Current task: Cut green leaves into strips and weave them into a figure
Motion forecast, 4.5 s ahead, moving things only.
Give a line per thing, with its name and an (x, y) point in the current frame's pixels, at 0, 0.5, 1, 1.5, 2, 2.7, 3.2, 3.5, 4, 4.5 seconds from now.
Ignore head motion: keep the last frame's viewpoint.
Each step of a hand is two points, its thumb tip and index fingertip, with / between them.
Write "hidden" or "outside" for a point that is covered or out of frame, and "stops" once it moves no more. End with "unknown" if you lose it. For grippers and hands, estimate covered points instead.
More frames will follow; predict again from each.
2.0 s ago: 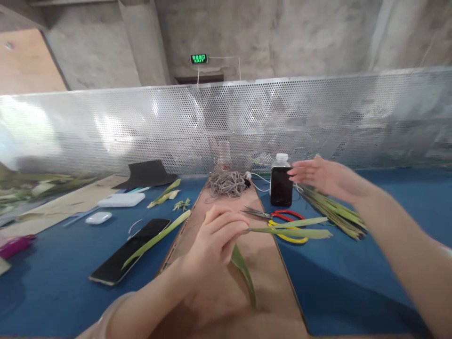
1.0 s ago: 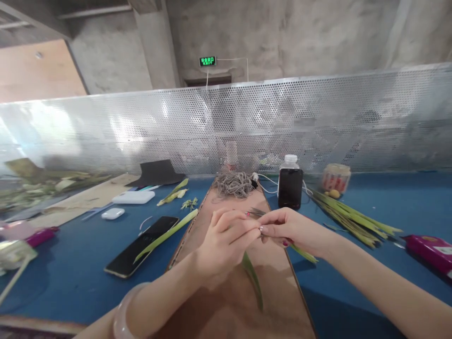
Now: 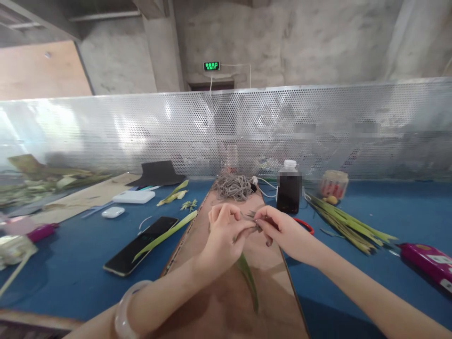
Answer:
green leaf strips bound with grey string: (257, 226) (255, 227) (253, 233) (253, 233) (252, 235) (251, 232) (252, 225) (253, 219) stops
left hand: (247, 225)/(256, 226) (255, 228)/(260, 233) (252, 232)/(253, 235) (254, 232)/(254, 234) (256, 241)/(255, 241) (256, 233)/(252, 240) (255, 222)/(257, 231) (249, 215)/(252, 214) (248, 223)/(256, 223) (255, 224)/(258, 223)
right hand: (257, 220)/(255, 225) (263, 225)/(258, 230) (262, 230)/(255, 235) (264, 229)/(254, 232) (261, 233)/(251, 236) (261, 234)/(251, 238) (258, 229)/(252, 230) (256, 223)/(257, 229) (257, 219)/(256, 226) (257, 218)/(258, 226)

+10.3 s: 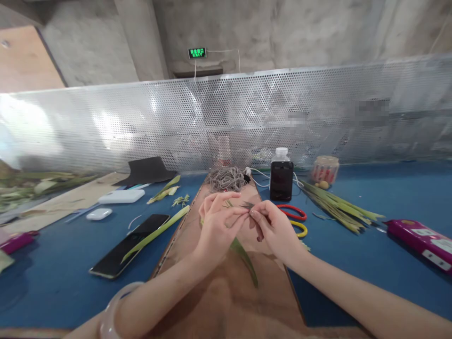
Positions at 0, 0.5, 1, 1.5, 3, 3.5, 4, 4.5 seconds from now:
left hand: (245, 213)/(251, 213) (244, 215)/(249, 217) (244, 216)/(247, 216) (250, 219)/(257, 221) (243, 216)/(248, 216) (243, 214)/(245, 213) (244, 216)/(247, 216) (246, 221)/(253, 225)

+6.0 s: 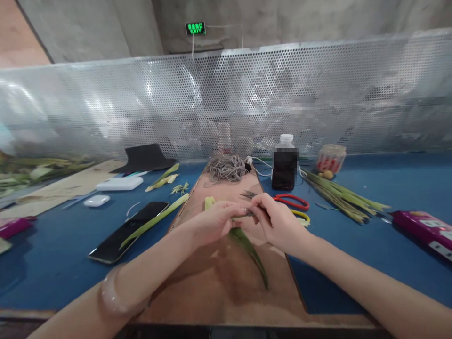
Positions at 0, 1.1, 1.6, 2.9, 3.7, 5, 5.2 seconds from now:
left hand: (249, 212)/(260, 216) (252, 213)/(254, 213) (252, 207)/(252, 208) (255, 212)/(264, 212) (256, 212)/(258, 216) (254, 209)/(259, 208) (252, 207)/(254, 206)
right hand: (255, 209)/(252, 211) (254, 205)/(253, 212) (255, 201)/(256, 211) stops

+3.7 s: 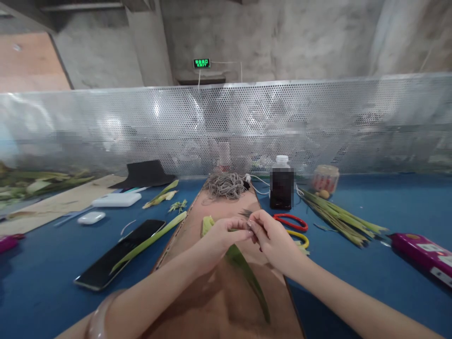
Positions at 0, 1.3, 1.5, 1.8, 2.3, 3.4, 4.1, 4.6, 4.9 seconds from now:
green leaf strips bound with grey string: (251, 229) (251, 226) (251, 226) (252, 222) (252, 219) stops
left hand: (253, 233)/(255, 238) (251, 229)/(255, 228) (249, 227)/(251, 227) (246, 225)/(247, 223) (248, 226)/(252, 226) (241, 224)/(247, 223) (249, 224)/(252, 226) (241, 222)/(245, 221) (246, 220)/(248, 224)

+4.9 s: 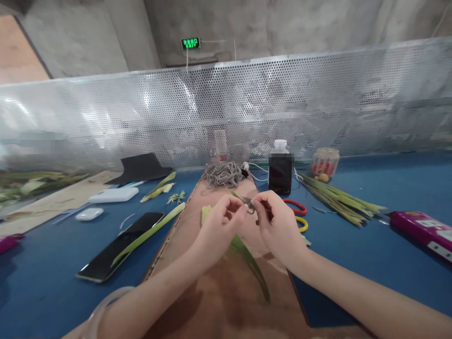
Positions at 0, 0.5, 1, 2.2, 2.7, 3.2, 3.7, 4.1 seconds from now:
green leaf strips bound with grey string: (250, 204) (250, 205) (252, 205) (257, 205) (249, 210) (247, 206) (245, 207) (242, 211)
left hand: (244, 207)/(245, 211) (245, 210)/(245, 210) (246, 214)/(245, 209) (249, 220)/(249, 206) (252, 213)/(252, 214) (245, 209)/(250, 210) (241, 207)/(247, 208) (231, 188)/(238, 196)
right hand: (255, 202)/(254, 209) (254, 202)/(254, 209) (256, 199)/(255, 204) (261, 200)/(260, 204) (253, 205)/(253, 211) (252, 202)/(245, 200) (247, 202)/(241, 208) (249, 186)/(243, 201)

